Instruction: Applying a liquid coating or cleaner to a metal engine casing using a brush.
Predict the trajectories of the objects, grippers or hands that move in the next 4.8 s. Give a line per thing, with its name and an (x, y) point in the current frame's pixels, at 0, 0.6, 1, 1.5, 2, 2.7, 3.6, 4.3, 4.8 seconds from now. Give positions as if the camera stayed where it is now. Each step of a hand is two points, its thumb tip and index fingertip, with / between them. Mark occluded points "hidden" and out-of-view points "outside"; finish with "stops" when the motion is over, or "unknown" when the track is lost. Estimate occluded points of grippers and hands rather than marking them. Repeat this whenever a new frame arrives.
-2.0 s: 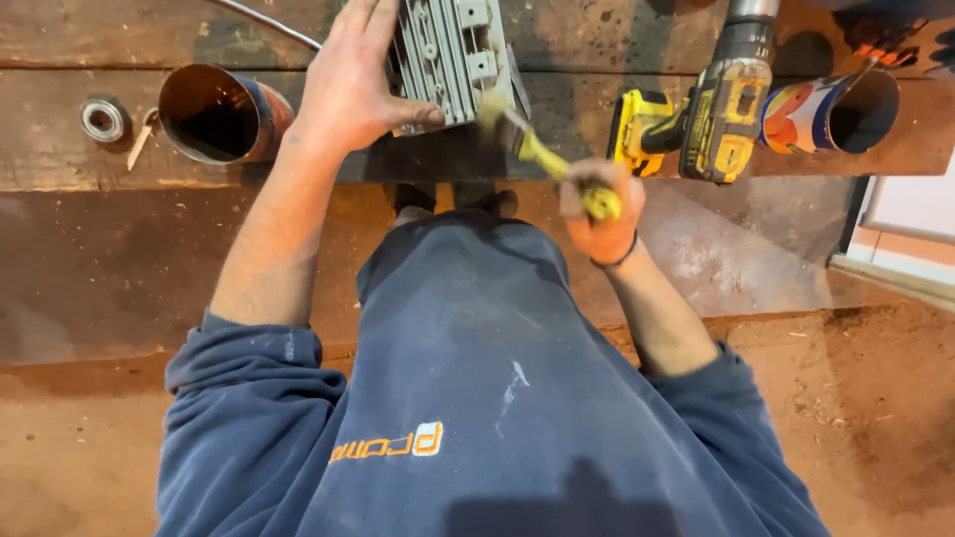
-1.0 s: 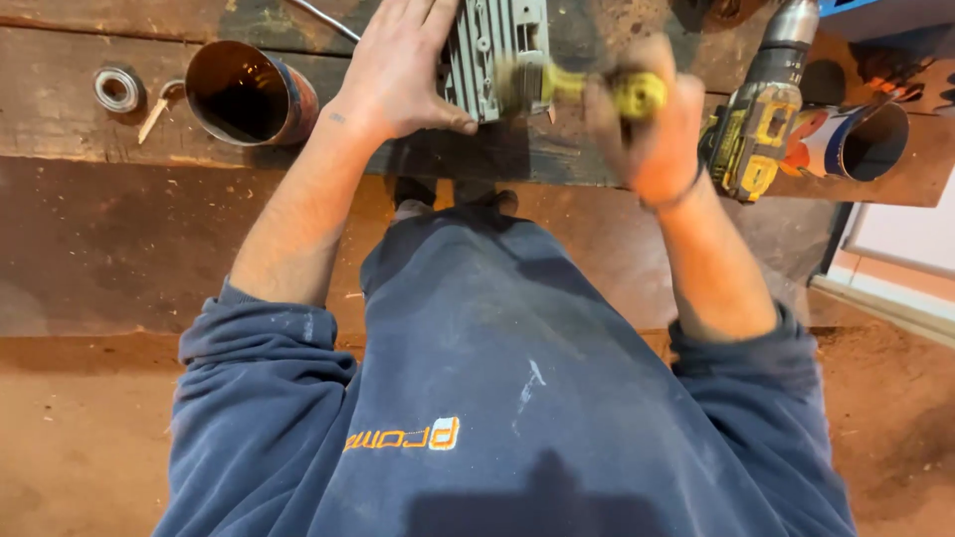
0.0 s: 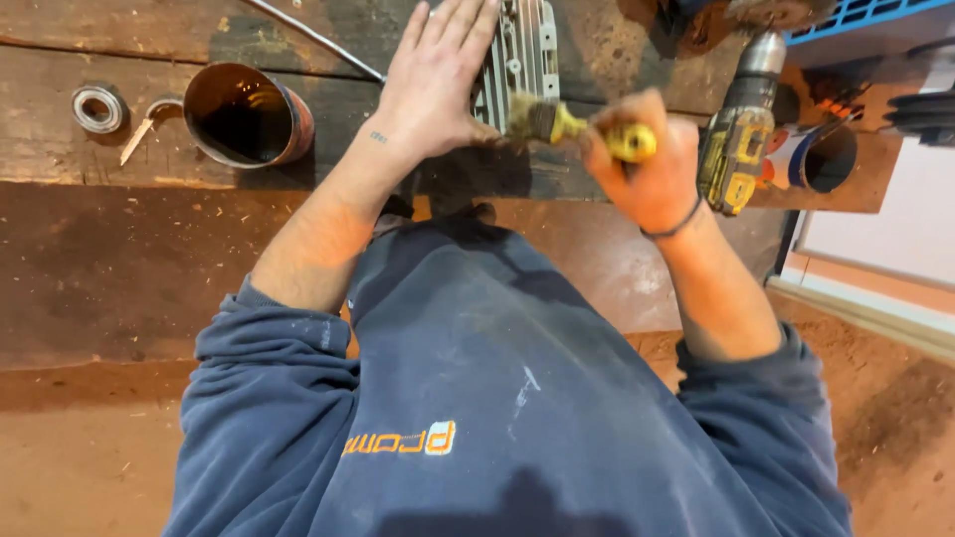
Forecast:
finned metal motor casing: (512, 66) (476, 74) (485, 79) (471, 74) (470, 64) (471, 67) (474, 67) (483, 99) (484, 63)
yellow-handled paintbrush: (579, 128) (516, 82) (523, 5) (557, 7) (557, 0) (577, 75) outside (478, 15) (509, 8)
left hand: (495, 133)/outside (455, 145)/outside (448, 149)/(436, 1) (459, 164)/(414, 2) (454, 157)/outside (457, 161)/outside (456, 155)/outside (487, 147)/outside (489, 148)/outside
right hand: (586, 117)/(610, 109) (504, 92)/(530, 71) (509, 17)/(529, 15) outside/(597, 1) outside (561, 30)/(583, 33) outside (468, 51)/(488, 36) unknown

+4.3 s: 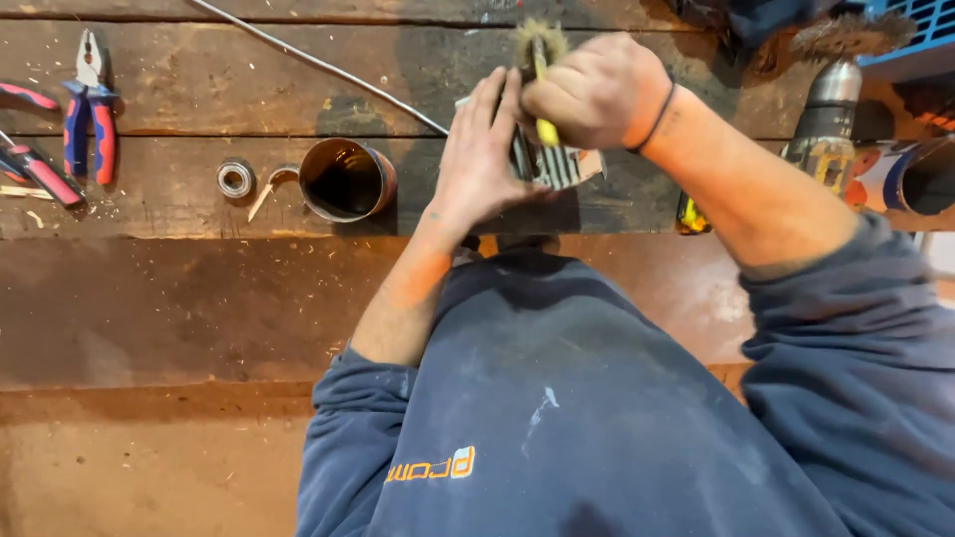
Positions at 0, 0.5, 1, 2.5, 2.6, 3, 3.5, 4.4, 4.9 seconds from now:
finned metal motor casing: (546, 152) (547, 121) (551, 118) (574, 119) (562, 121) (538, 135) (557, 117) (665, 143) (573, 200)
yellow-handled paintbrush: (542, 87) (570, 79) (599, 71) (642, 70) (631, 71) (583, 76) (696, 193) (691, 336) (752, 274)
left hand: (550, 193)/(508, 68) (552, 194)/(513, 62) (551, 185)/(515, 54) (549, 192)/(528, 52) (538, 197)/(508, 59) (523, 203)/(482, 102) (521, 199)/(494, 64) (652, 86)/(631, 92) (536, 249)/(537, 240)

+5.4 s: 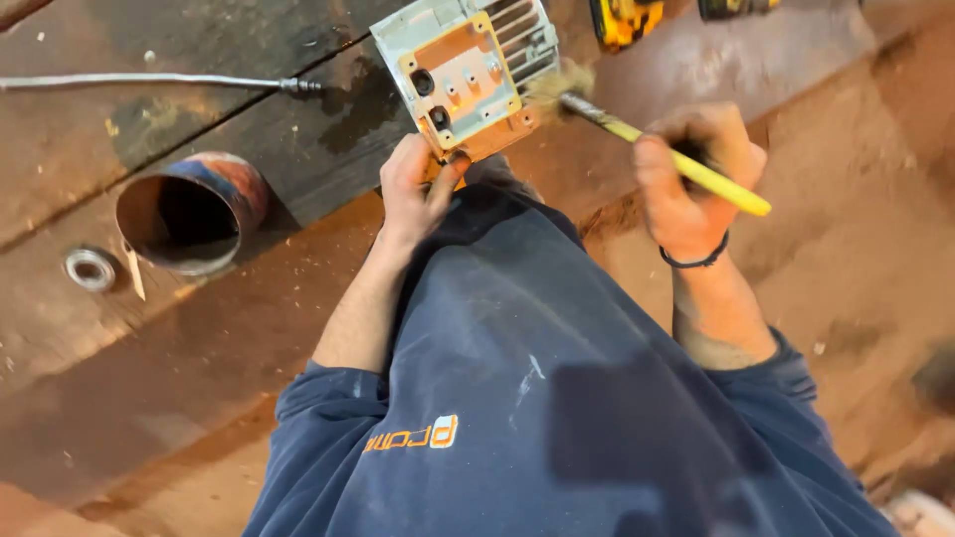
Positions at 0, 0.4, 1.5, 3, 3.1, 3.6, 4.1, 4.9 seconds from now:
yellow-handled paintbrush: (642, 140) (595, 126) (590, 151) (613, 118) (573, 162) (571, 147) (602, 29) (582, 61)
left hand: (459, 158)/(446, 146) (441, 157)/(424, 149) (438, 153)/(423, 140) (440, 163)/(417, 155) (442, 163)/(418, 156) (442, 159)/(420, 152) (446, 162)/(419, 155) (446, 167)/(420, 159)
right hand: (634, 133)/(655, 136) (604, 106)/(642, 122) (593, 122)/(614, 132) (592, 123)/(611, 132) (583, 133)/(604, 138) (572, 115)/(597, 128) (574, 52)/(597, 46) (568, 36)/(600, 44)

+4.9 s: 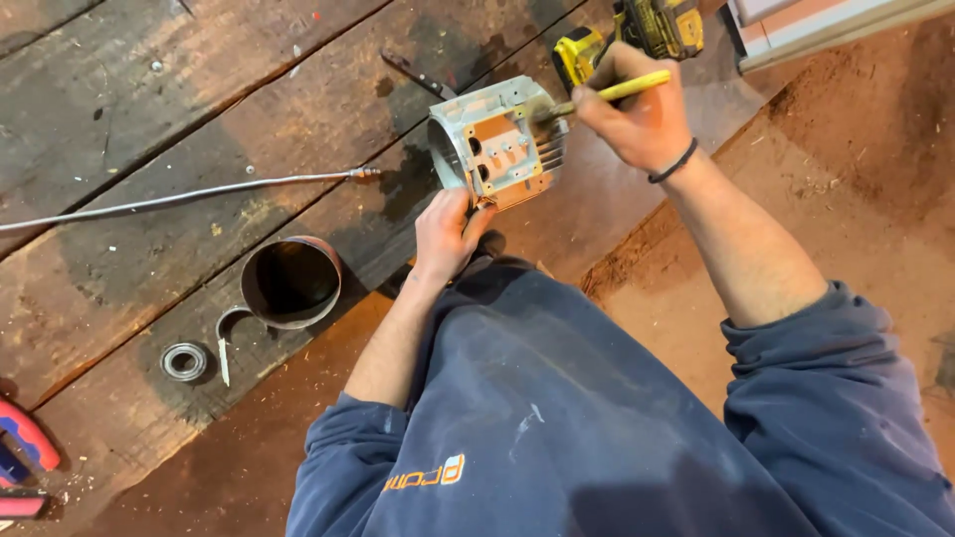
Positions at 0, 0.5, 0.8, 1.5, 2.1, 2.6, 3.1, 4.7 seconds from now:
finned metal motor casing: (497, 145) (495, 140) (496, 137) (497, 146) (493, 129) (491, 123) (492, 115) (481, 122)
yellow-handled paintbrush: (597, 97) (600, 59) (601, 36) (586, 83) (677, 99) (370, 281) (282, 286) hidden
left hand: (493, 208)/(471, 207) (494, 207)/(474, 205) (492, 205)/(471, 204) (491, 206)/(468, 206) (487, 187)/(470, 184) (477, 198)/(463, 174) (489, 158)/(466, 157) (463, 170)/(458, 160)
right hand: (585, 83)/(606, 85) (578, 61)/(600, 55) (577, 50)/(603, 47) (573, 78)/(591, 71) (657, 90)/(674, 92) (381, 297)/(382, 265) (285, 303)/(276, 278) unknown

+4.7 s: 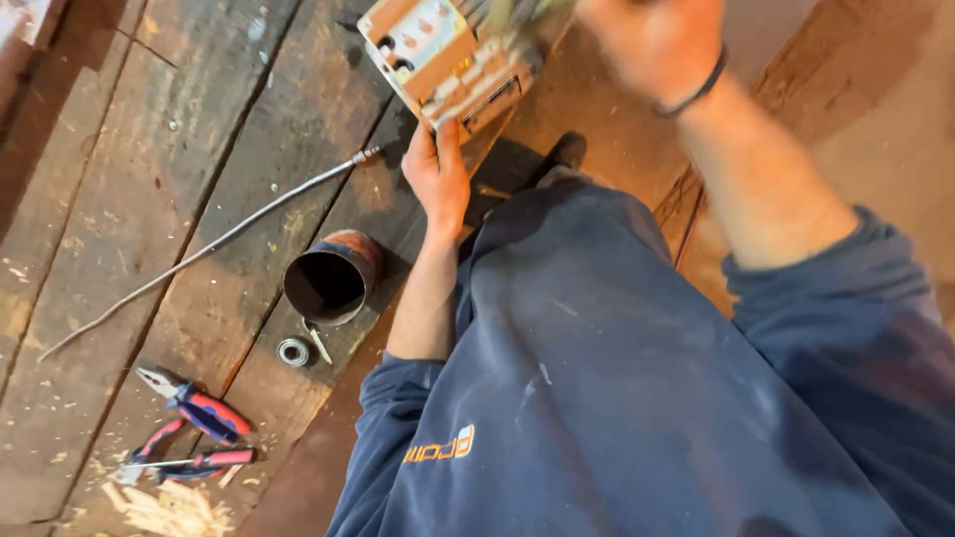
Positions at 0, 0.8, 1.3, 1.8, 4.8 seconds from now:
finned metal motor casing: (448, 57) (431, 92) (437, 87) (430, 95) (453, 85)
left hand: (444, 121)/(441, 109) (423, 143)/(422, 128) (430, 148)/(429, 134) (433, 160)/(422, 140) (471, 172)/(453, 163)

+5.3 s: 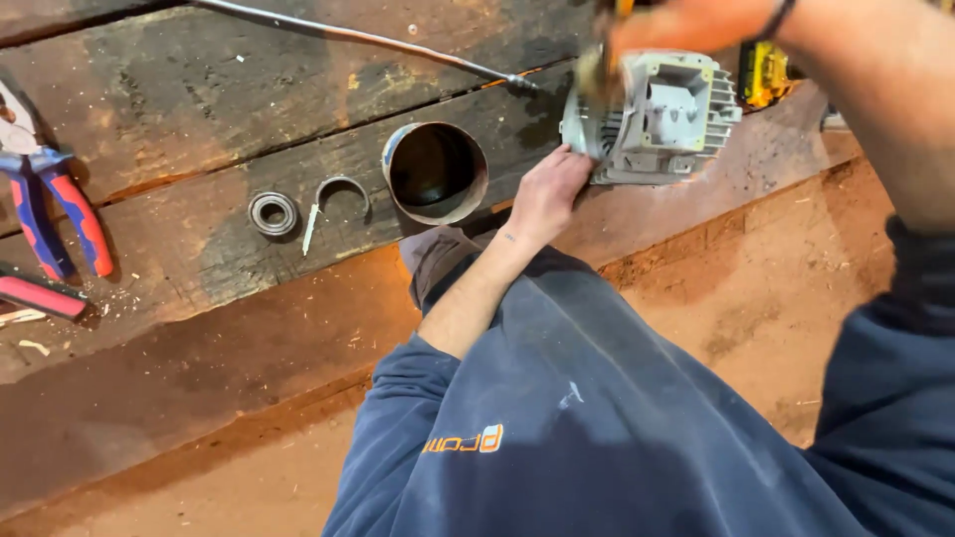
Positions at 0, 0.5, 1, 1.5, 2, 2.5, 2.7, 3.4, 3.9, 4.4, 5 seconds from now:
finned metal motor casing: (654, 116) (656, 113) (649, 120) (645, 125) (639, 85) (629, 95) (624, 90) (653, 106) (660, 105) stops
yellow-handled paintbrush: (609, 42) (621, 135) (631, 214) (808, 218) (683, 181) (773, 194) (731, 195) (738, 195) (758, 174) (720, 191) (744, 167)
left hand: (586, 187)/(588, 167) (601, 189)/(597, 165) (603, 176)/(608, 145) (625, 155)/(616, 135) (605, 151)/(604, 126) (608, 141)/(609, 119) (603, 140)/(608, 116) (620, 147)/(622, 123) (625, 146)/(623, 124) (627, 147)/(625, 126) (628, 148)/(620, 131)

